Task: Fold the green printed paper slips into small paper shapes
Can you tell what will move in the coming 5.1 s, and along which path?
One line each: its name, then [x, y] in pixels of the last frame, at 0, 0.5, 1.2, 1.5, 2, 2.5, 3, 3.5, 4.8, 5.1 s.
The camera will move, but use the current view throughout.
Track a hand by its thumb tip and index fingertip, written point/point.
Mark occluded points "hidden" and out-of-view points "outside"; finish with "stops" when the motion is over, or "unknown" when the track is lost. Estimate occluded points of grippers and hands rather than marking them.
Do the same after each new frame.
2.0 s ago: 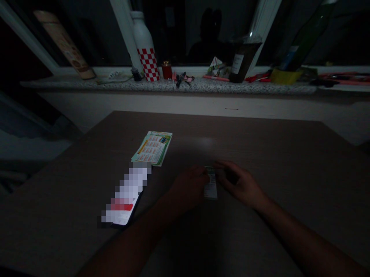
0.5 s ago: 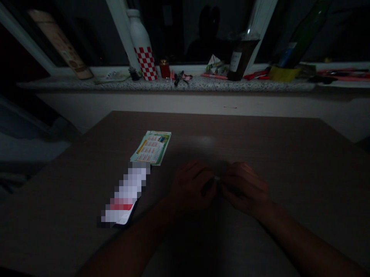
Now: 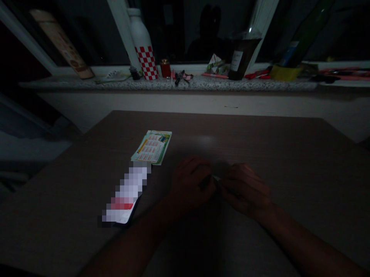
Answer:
green printed paper slip: [216, 178] [217, 174] [219, 179] [219, 176] [224, 169] [219, 169] [229, 179] [228, 181] [216, 181] [216, 182]
left hand: [210, 177]/[211, 176] [200, 169]/[201, 167] [216, 185]/[213, 190] [212, 186]/[211, 190] [211, 180]/[209, 182] [208, 170]/[203, 171] [213, 183]/[212, 169] [221, 204]/[218, 178] [209, 197]/[212, 178] [211, 196]/[212, 182]
right hand: [221, 188]/[221, 189] [226, 185]/[226, 187] [226, 182]/[226, 183] [234, 173]/[235, 175] [234, 172]/[234, 162] [228, 182]/[230, 160] [226, 201]/[226, 169] [227, 203]/[225, 171] [223, 207]/[214, 171] [220, 192]/[213, 176]

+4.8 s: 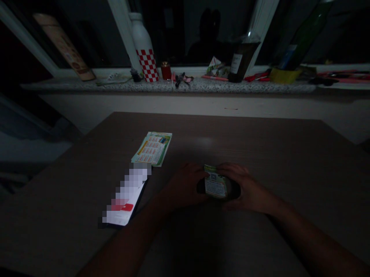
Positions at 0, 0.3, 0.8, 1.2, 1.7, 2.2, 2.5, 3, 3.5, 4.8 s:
green printed paper slip: [216, 182] [216, 183] [216, 184] [216, 184] [217, 184] [217, 184] [218, 184] [220, 175] [220, 183] [220, 177]
left hand: [210, 198]/[213, 180] [212, 197]/[212, 184] [205, 175]/[204, 168] [203, 165]/[202, 164] [207, 187]/[205, 172] [211, 208]/[210, 170] [215, 201]/[215, 174] [212, 179]/[210, 180] [213, 176]/[214, 181] [215, 176]/[214, 171]
right hand: [224, 209]/[215, 172] [221, 194]/[214, 177] [220, 192]/[213, 178] [221, 192]/[214, 179] [221, 192]/[214, 179] [221, 192]/[215, 179] [222, 202]/[214, 178] [230, 176]/[224, 175] [225, 179]/[224, 171] [224, 184]/[226, 181]

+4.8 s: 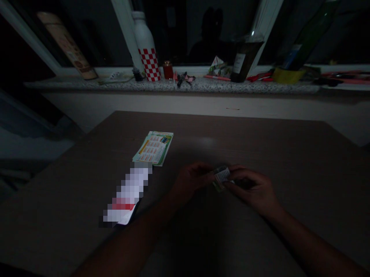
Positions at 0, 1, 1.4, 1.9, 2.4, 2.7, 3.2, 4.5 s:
left hand: [216, 177]/[215, 172] [217, 178]/[216, 179] [217, 178]/[217, 180] [215, 178]/[215, 179] [215, 178]/[215, 178] [216, 178]/[216, 179] [216, 178]/[219, 180] [207, 176]/[206, 177]
right hand: [226, 184]/[227, 182] [230, 180]/[225, 177] [231, 180]/[227, 177] [229, 180]/[228, 178] [231, 181]/[229, 181] [230, 181]/[227, 178] [230, 182]/[229, 182] [231, 181]/[229, 173]

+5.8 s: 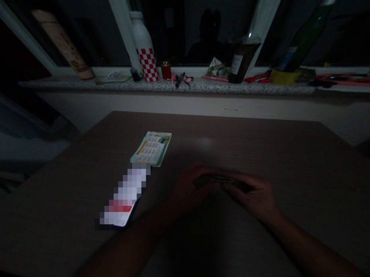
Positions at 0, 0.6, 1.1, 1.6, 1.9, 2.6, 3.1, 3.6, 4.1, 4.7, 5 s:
green printed paper slip: [220, 180] [217, 184] [217, 185] [216, 186] [216, 186] [216, 186] [217, 187] [218, 185] [217, 183] [215, 180] [215, 177]
left hand: [218, 185]/[217, 175] [216, 182]/[215, 181] [216, 182]/[216, 181] [215, 181]/[215, 182] [216, 181]/[215, 182] [216, 182]/[215, 182] [215, 184]/[216, 184] [214, 184]/[214, 183] [216, 191]/[217, 190] [210, 186]/[211, 186] [202, 180]/[202, 182]
right hand: [224, 185]/[220, 176] [226, 182]/[222, 178] [226, 182]/[222, 180] [226, 182]/[224, 181] [226, 183]/[223, 182] [227, 183]/[225, 182] [228, 184]/[227, 183] [231, 186]/[227, 185] [225, 192]/[218, 189] [227, 193]/[220, 190] [230, 187]/[224, 185]

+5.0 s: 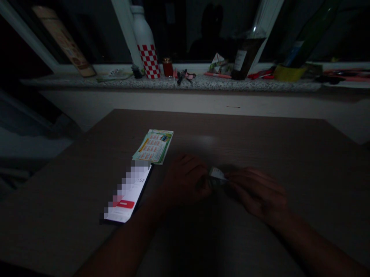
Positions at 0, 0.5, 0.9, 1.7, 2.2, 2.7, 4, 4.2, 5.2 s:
green printed paper slip: [217, 175] [220, 177] [221, 177] [220, 177] [222, 181] [220, 174] [224, 183] stops
left hand: [205, 178]/[205, 179] [216, 184]/[221, 184] [217, 185]/[220, 185] [218, 185]/[222, 186] [218, 186]/[224, 187] [211, 176]/[215, 175] [221, 189]/[221, 190] [221, 190]/[221, 191] [213, 184]/[215, 184]
right hand: [234, 184]/[227, 182] [230, 188]/[224, 185] [231, 188]/[225, 185] [228, 190]/[224, 186] [228, 188]/[225, 185] [230, 181]/[225, 175] [226, 190]/[227, 193] [225, 191]/[226, 192] [238, 183]/[240, 187]

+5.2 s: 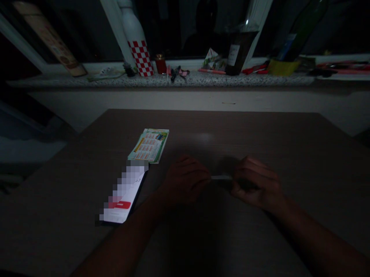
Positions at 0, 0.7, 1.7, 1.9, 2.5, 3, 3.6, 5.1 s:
left hand: [208, 181]/[210, 181] [207, 179]/[208, 180] [217, 190]/[218, 190] [207, 183]/[211, 183] [199, 177]/[200, 175] [208, 180]/[210, 180] [216, 189]/[215, 190] [210, 182]/[216, 180]

